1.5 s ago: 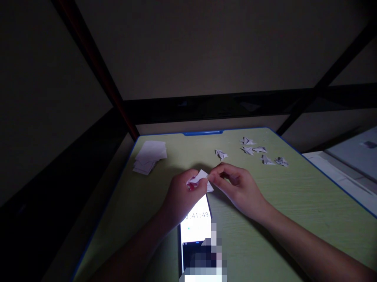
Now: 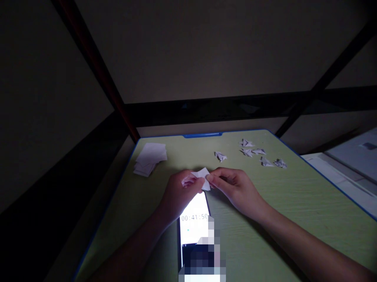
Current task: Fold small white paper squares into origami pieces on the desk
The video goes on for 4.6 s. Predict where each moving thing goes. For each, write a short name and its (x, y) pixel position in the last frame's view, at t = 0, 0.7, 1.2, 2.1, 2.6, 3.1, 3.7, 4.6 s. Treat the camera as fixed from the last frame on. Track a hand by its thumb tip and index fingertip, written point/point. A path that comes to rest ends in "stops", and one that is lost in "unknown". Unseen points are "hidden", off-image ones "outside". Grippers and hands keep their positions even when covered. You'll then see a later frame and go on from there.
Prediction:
left hand: (205, 182)/(204, 183) (206, 182)/(206, 184) (201, 181)/(200, 187) (198, 173)/(199, 179) (185, 166)/(189, 168) unknown
right hand: (208, 178)/(208, 186) (208, 179)/(209, 186) (208, 182)/(211, 192) (206, 178)/(212, 183) (217, 175)/(216, 178) (213, 184)/(206, 172) (218, 186)/(206, 189) (218, 193)/(202, 191)

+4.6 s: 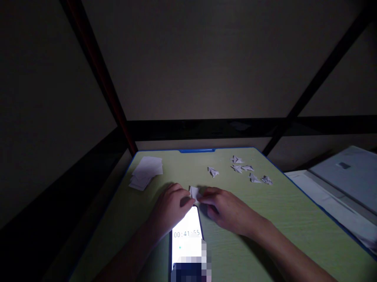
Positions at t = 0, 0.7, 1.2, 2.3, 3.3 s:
white folded paper origami piece: (195, 193) (194, 193) (196, 193) (197, 186) (186, 189)
left hand: (191, 200)/(191, 200) (183, 195)/(189, 196) (186, 196)/(194, 196) (193, 190)/(193, 192) (184, 188)/(187, 189)
right hand: (210, 208)/(195, 207) (199, 200)/(200, 192) (198, 200)/(200, 193) (198, 195)/(199, 184) (233, 170)/(235, 169)

